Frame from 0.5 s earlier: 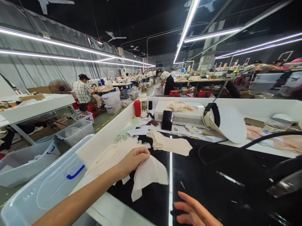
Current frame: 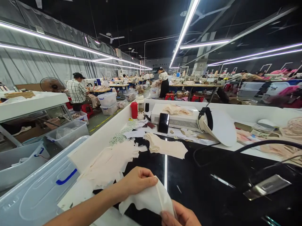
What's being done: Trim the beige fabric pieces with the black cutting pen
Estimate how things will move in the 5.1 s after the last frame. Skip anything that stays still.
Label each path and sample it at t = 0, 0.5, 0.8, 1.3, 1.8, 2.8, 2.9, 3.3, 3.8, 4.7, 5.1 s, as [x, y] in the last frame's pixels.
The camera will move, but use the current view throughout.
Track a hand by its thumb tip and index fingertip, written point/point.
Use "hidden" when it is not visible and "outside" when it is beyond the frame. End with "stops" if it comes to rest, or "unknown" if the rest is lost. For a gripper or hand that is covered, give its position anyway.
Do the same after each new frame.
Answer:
black cutting pen: [262, 185] [262, 185] [262, 185] [262, 185] [262, 185] [211, 163] [212, 163] [211, 164] [212, 165] [217, 161] [212, 164]
thin beige fabric piece: [149, 199] [155, 209] [164, 183] [153, 201] [154, 209] [156, 212] [156, 213] [155, 211] [154, 210] [151, 209] [151, 209]
left hand: [161, 180]/[152, 185] [165, 196]/[161, 201] [151, 176]/[151, 180] [159, 204]/[161, 207] [174, 216]/[178, 218] [191, 224]/[191, 214] [191, 224]/[190, 214] [189, 220]/[190, 214] [186, 216]/[189, 212] [188, 222]/[187, 211] [186, 220]/[187, 210]

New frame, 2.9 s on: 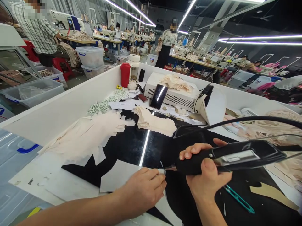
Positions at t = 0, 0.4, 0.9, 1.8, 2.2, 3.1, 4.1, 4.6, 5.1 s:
black cutting pen: [229, 158] [227, 160] [230, 160] [245, 158] [234, 159] [234, 162] outside [286, 205] [290, 204]
thin beige fabric piece: [134, 182] [134, 181] [132, 181] [130, 180] [130, 180] [129, 180] [128, 169] [127, 167] [127, 166]
left hand: [165, 191]/[166, 183] [164, 189]/[166, 183] [163, 187]/[165, 182] [162, 190]/[164, 181] [162, 188]/[164, 179] [162, 188]/[163, 179] [163, 193]/[167, 188] [160, 200]/[164, 189] [158, 198]/[162, 189]
right hand: [201, 153]/[216, 140] [200, 154]/[211, 142] [197, 155]/[206, 144] [203, 154]/[212, 144] [195, 155]/[205, 145] [194, 155]/[204, 145] [227, 187]/[237, 172] [209, 181]/[222, 169] [213, 180]/[224, 168]

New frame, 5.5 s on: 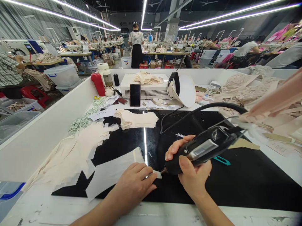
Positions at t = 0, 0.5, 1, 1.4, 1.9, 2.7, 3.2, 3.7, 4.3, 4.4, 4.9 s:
black cutting pen: [202, 149] [205, 157] [214, 155] [214, 154] [197, 146] [205, 149] [200, 154] [209, 156] [206, 139] [204, 135] [194, 135]
thin beige fabric piece: [120, 169] [120, 170] [125, 170] [126, 170] [126, 171] [126, 170] [125, 170] [125, 170] [142, 163] [144, 167] [143, 182]
left hand: [156, 186]/[157, 177] [156, 186]/[158, 176] [156, 184]/[158, 176] [154, 183]/[156, 178] [156, 185]/[157, 178] [155, 183]/[156, 179] [156, 182]/[158, 177] [155, 182]/[156, 179] [143, 167]/[146, 166] [142, 170]/[147, 169] [149, 171]/[154, 163]
right hand: [178, 154]/[185, 140] [181, 158]/[188, 145] [188, 159]/[193, 146] [188, 156]/[195, 143] [174, 148]/[181, 137] [180, 149]/[188, 138] [176, 156]/[182, 143] [184, 158]/[191, 145] [183, 141]/[191, 133] [182, 137]/[192, 129] [172, 141]/[180, 133]

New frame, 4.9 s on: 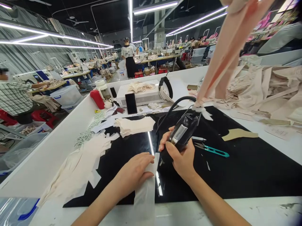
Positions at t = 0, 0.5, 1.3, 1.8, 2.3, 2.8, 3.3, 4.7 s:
black cutting pen: [181, 133] [172, 135] [170, 133] [167, 135] [170, 140] [170, 142] [173, 139] [186, 156]
thin beige fabric piece: [146, 185] [144, 191] [142, 190] [143, 192] [142, 192] [142, 191] [139, 183] [139, 185]
left hand: [151, 175]/[155, 165] [151, 178]/[154, 166] [148, 177]/[153, 166] [149, 178]/[155, 165] [149, 179]/[156, 163] [149, 180]/[155, 160] [139, 184]/[147, 182] [142, 170]/[148, 166]
right hand: [163, 141]/[170, 132] [157, 141]/[163, 134] [154, 140]/[161, 134] [153, 141]/[160, 134] [154, 147]/[160, 136] [153, 150]/[160, 139] [151, 150]/[163, 137] [167, 164]/[171, 147]

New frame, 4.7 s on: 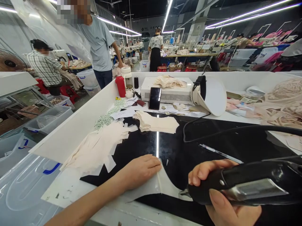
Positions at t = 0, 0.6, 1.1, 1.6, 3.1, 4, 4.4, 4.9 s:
black cutting pen: [248, 185] [241, 169] [201, 139] [198, 140] [211, 151] [211, 160] [248, 177] [224, 166]
thin beige fabric piece: [151, 183] [152, 183] [152, 185] [152, 184] [152, 183] [150, 182] [147, 177] [146, 177]
left hand: [157, 170]/[163, 168] [155, 170]/[162, 168] [155, 170]/[165, 169] [154, 170]/[163, 169] [156, 179]/[163, 180] [156, 181]/[164, 181] [163, 190]/[169, 191] [163, 190]/[169, 190]
right hand: [208, 182]/[216, 163] [205, 166]/[215, 151] [178, 140]/[188, 132] [176, 141]/[186, 133] [186, 153]/[195, 143] [186, 157]/[196, 148] [207, 175]/[217, 159] [193, 165]/[203, 153]

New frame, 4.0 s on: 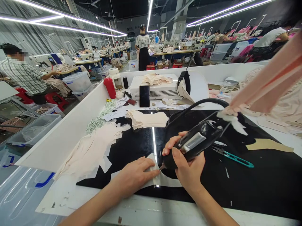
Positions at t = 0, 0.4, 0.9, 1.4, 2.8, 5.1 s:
black cutting pen: [193, 144] [219, 153] [202, 147] [221, 154] [211, 149] [206, 134]
thin beige fabric piece: [146, 176] [143, 172] [142, 171] [142, 171] [141, 174] [152, 195]
left hand: [152, 174]/[159, 173] [159, 181]/[164, 180] [159, 181]/[164, 180] [159, 182]/[164, 180] [166, 186]/[169, 183] [167, 173]/[160, 175]
right hand: [172, 145]/[180, 137] [189, 157]/[197, 143] [178, 152]/[186, 140] [189, 157]/[198, 143] [180, 152]/[189, 141] unknown

